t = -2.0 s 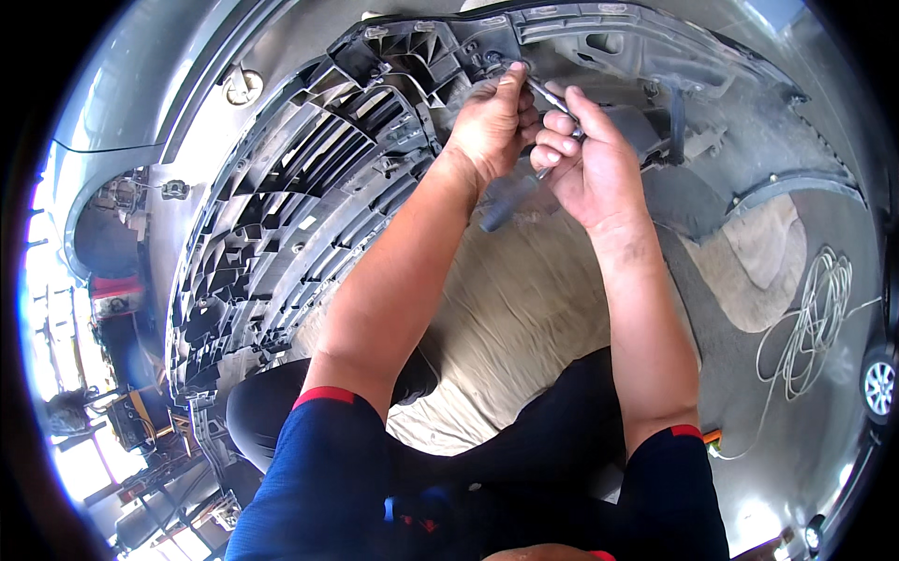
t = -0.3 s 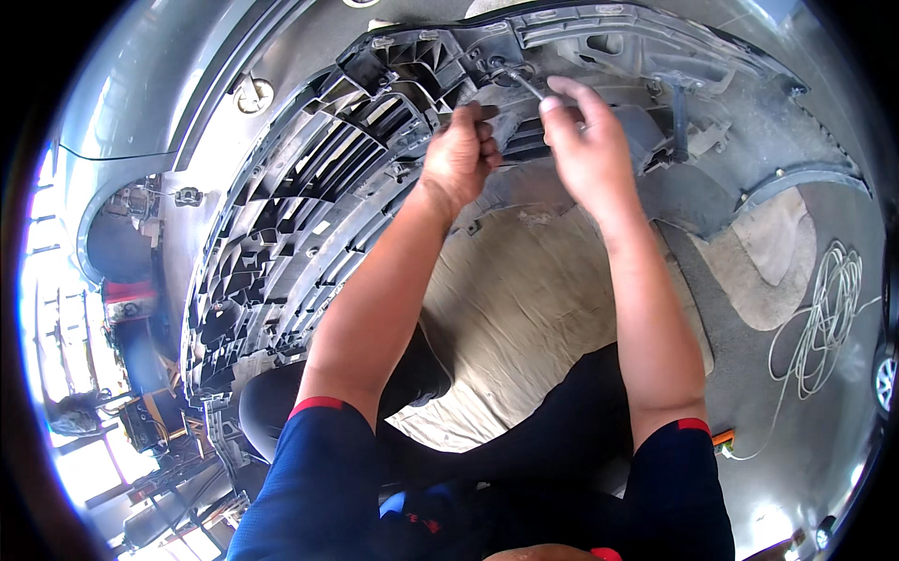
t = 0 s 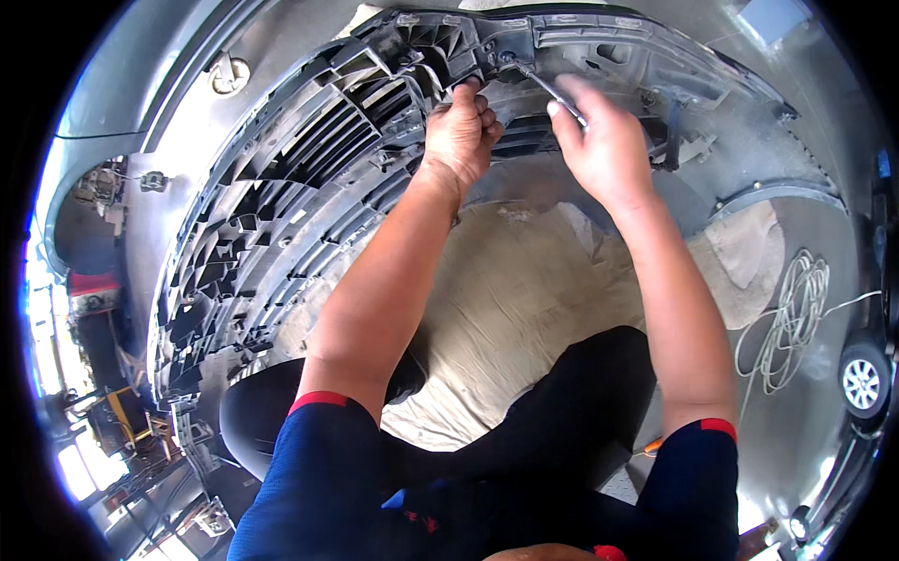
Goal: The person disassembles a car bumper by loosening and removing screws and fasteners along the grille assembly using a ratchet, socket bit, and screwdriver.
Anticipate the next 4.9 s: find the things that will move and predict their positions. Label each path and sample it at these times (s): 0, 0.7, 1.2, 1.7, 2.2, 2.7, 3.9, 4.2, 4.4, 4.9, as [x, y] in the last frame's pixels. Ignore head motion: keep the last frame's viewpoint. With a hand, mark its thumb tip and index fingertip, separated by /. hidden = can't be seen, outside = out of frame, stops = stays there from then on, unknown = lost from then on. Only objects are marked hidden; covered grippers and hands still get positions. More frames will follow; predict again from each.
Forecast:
ratchet wrench with extension bar and black-green handle: [565, 104] [552, 91] [556, 94] [563, 104] [516, 191] [502, 196] [491, 212] [485, 204] [474, 187] [468, 153]
left hand: [476, 78]/[482, 88] [484, 82]/[491, 90] [482, 81]/[485, 89] [479, 120]/[492, 116] [450, 190]/[458, 191] [458, 217]/[460, 205] [429, 179]/[439, 169] [433, 165]/[443, 160] [437, 152]/[446, 156] [433, 127]/[446, 132]
right hand: [564, 96]/[564, 93] [557, 97]/[548, 97] [567, 90]/[548, 96] [565, 95]/[555, 97] [521, 186]/[503, 187] [505, 196]/[501, 205] [487, 214]/[486, 205] [478, 204]/[474, 200] [475, 193]/[473, 190] [466, 159]/[471, 150]

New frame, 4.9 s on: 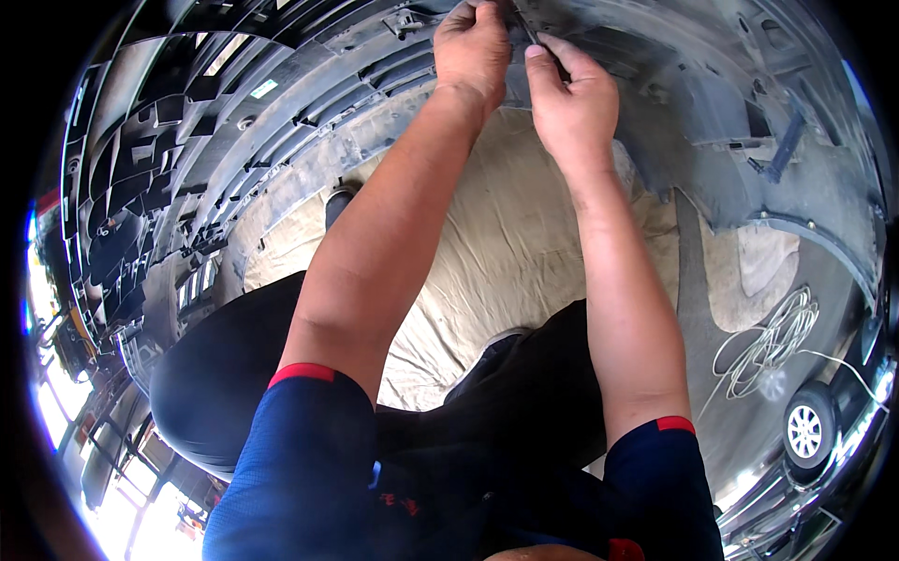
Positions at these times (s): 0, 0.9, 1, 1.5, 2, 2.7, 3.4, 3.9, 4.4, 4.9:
ratchet wrench with extension bar and black-green handle: [538, 42] [555, 30] [558, 27] [551, 35] [564, 80] [545, 32] [545, 30] [562, 53] [560, 37] [543, 23]
left hand: outside/[506, 9] outside/[511, 2] outside outside/[534, 2] outside/[553, 21] outside/[533, 1] [396, 382]/[402, 350] [400, 409]/[393, 393] [391, 409]/[386, 398] [380, 409]/[384, 398]
right hand: [535, 50]/[540, 40] [548, 33]/[554, 17] [552, 29]/[553, 13] [544, 26]/[551, 40] [562, 26]/[547, 29] [526, 27]/[534, 19] [537, 29]/[543, 20] [542, 30]/[523, 26] [538, 35]/[532, 24] [542, 26]/[528, 16]

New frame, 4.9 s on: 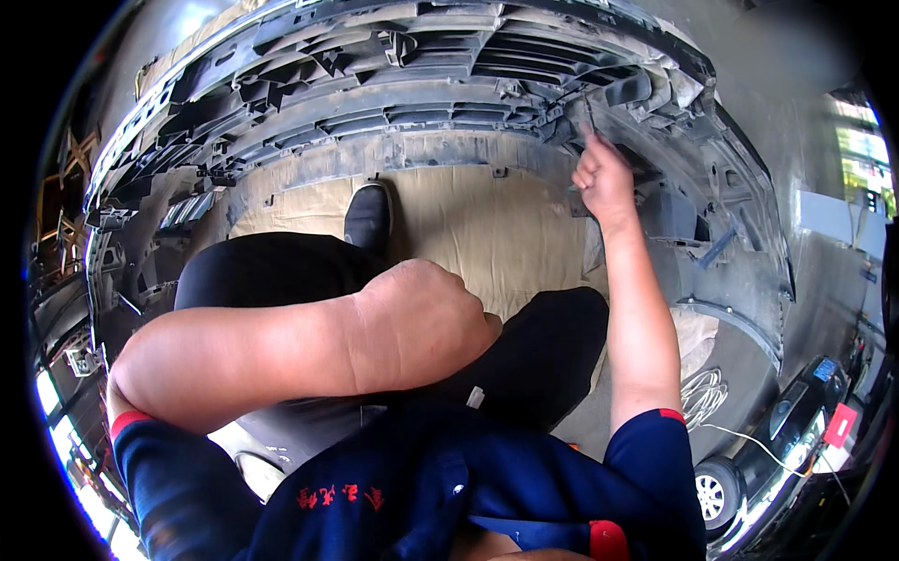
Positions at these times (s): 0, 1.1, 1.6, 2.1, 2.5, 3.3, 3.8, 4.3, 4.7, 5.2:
ratchet wrench with extension bar and black-green handle: [593, 133] [587, 155] [593, 142] [591, 145] [593, 136] [590, 135] [587, 184] [558, 218] [556, 218] [551, 220]
left hand: [456, 340]/[455, 335] [447, 333]/[445, 329] [446, 338]/[442, 330] [448, 335]/[444, 330] [451, 337]/[449, 329] [424, 337]/[432, 332] [498, 252]/[492, 262] [506, 194]/[515, 196] [503, 167]/[510, 167] [509, 163]/[522, 165]
right hand: [593, 136]/[585, 124] [587, 138]/[574, 132] [585, 137]/[593, 129] [590, 134]/[580, 128] [583, 136]/[579, 128] [586, 134]/[587, 126] [584, 187]/[575, 188] [556, 220]/[548, 214] [555, 221]/[547, 216] [548, 226]/[542, 213]

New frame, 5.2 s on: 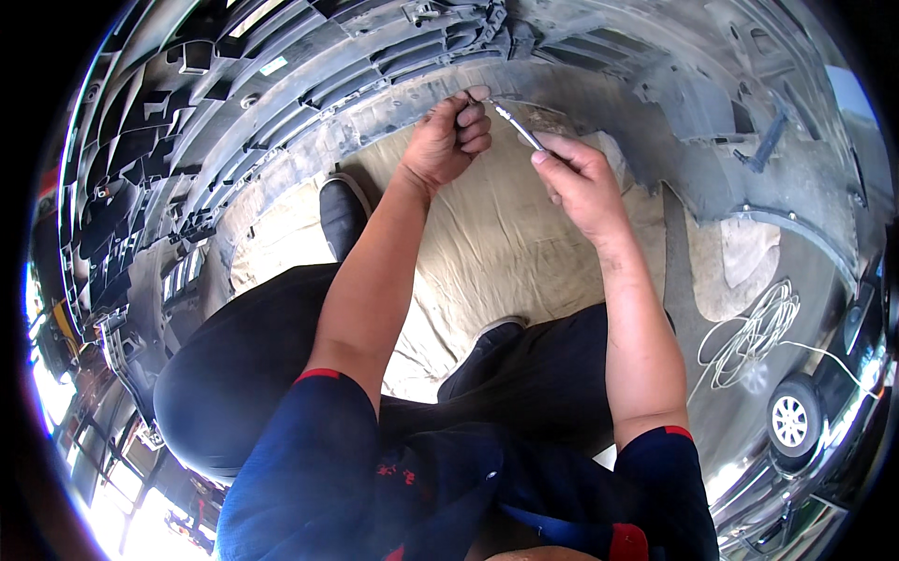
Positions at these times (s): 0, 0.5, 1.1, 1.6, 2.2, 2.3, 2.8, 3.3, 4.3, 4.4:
ratchet wrench with extension bar and black-green handle: [541, 149] [533, 152] [535, 155] [544, 156] [533, 151] [524, 148] [512, 103] [517, 129] [505, 127] [506, 128]
small dark screw: [469, 98] [473, 105] [480, 107] [486, 112] [498, 104] [489, 97] hidden hidden hidden hidden
left hand: [464, 95]/[484, 92] [460, 101]/[480, 101] [475, 100]/[493, 107] [483, 102]/[497, 111] [495, 93]/[503, 97] [488, 88]/[494, 92] [483, 60]/[480, 65] stops
right hand: [538, 157]/[527, 142] [530, 163]/[519, 148] [532, 162]/[526, 142] [541, 162]/[533, 142] [526, 156]/[522, 142] [515, 145]/[514, 134] [507, 103]/[504, 98] [508, 98]/[506, 100] [502, 92]/[493, 96] [503, 92]/[495, 96]

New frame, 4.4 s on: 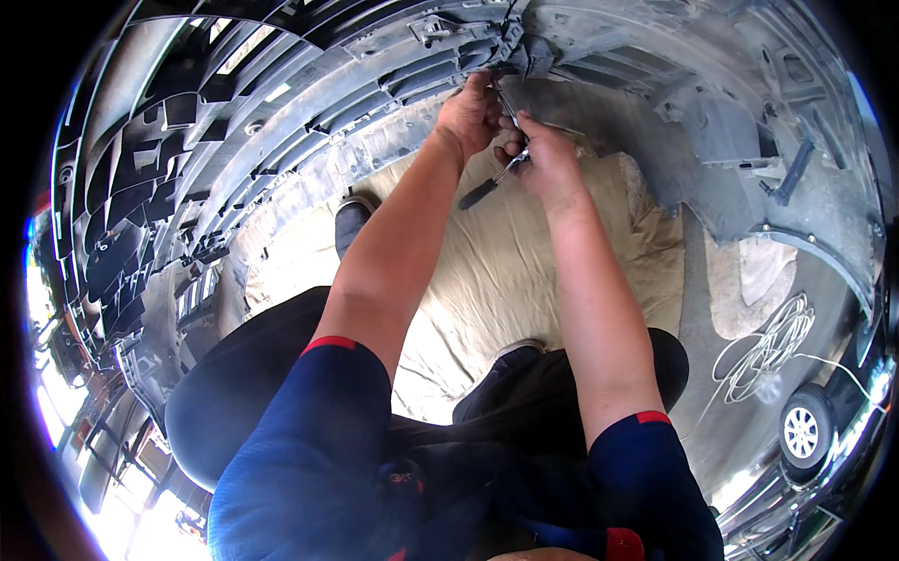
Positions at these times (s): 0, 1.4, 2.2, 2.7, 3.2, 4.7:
ratchet wrench with extension bar and black-green handle: [521, 151] [528, 144] [529, 129] [530, 142] [532, 133] [525, 132]
left hand: [489, 75]/[491, 86] [507, 96]/[515, 102] [511, 94]/[518, 103] [507, 86]/[515, 97] [508, 83]/[511, 100] [371, 453]/[358, 444]
right hand: [518, 113]/[509, 117] [538, 143]/[518, 151] [521, 138]/[523, 145] [525, 124]/[514, 129] [514, 121]/[518, 117] [519, 116]/[511, 117]

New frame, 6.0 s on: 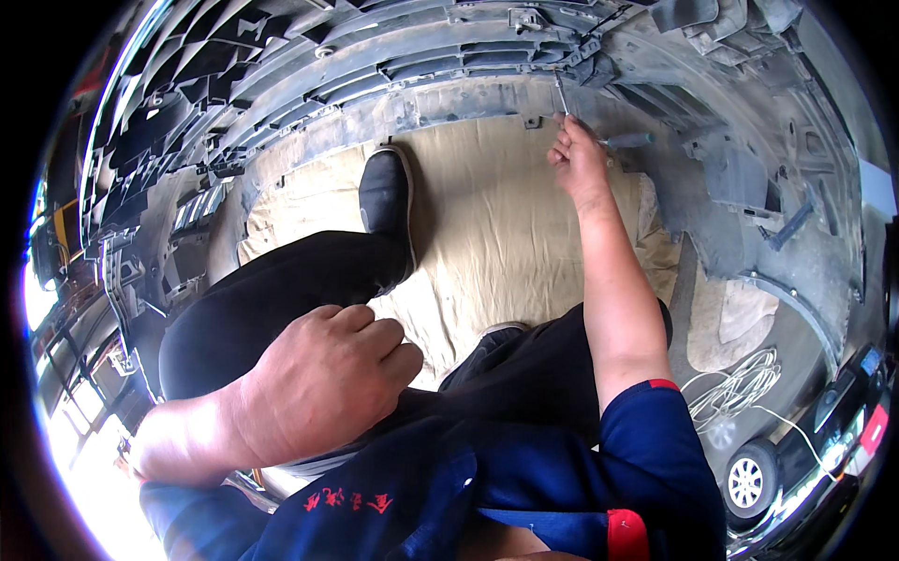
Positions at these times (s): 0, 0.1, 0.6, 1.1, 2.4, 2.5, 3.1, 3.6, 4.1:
ratchet wrench with extension bar and black-green handle: [570, 122] [577, 124] [528, 114] [498, 146] [472, 150] [482, 149] [457, 133] [461, 130] [467, 135]
left hand: [386, 383]/[385, 371] [394, 388]/[403, 375] [446, 366]/[455, 363] [417, 146]/[421, 144] [425, 99]/[430, 104] [425, 89]/[431, 96] [439, 82]/[449, 86] stops
right hand: [567, 116]/[557, 122] [567, 116]/[560, 124] [528, 116]/[519, 119] [490, 143]/[483, 158] [466, 149]/[464, 148] [465, 136]/[457, 141] [450, 133]/[455, 133] stops

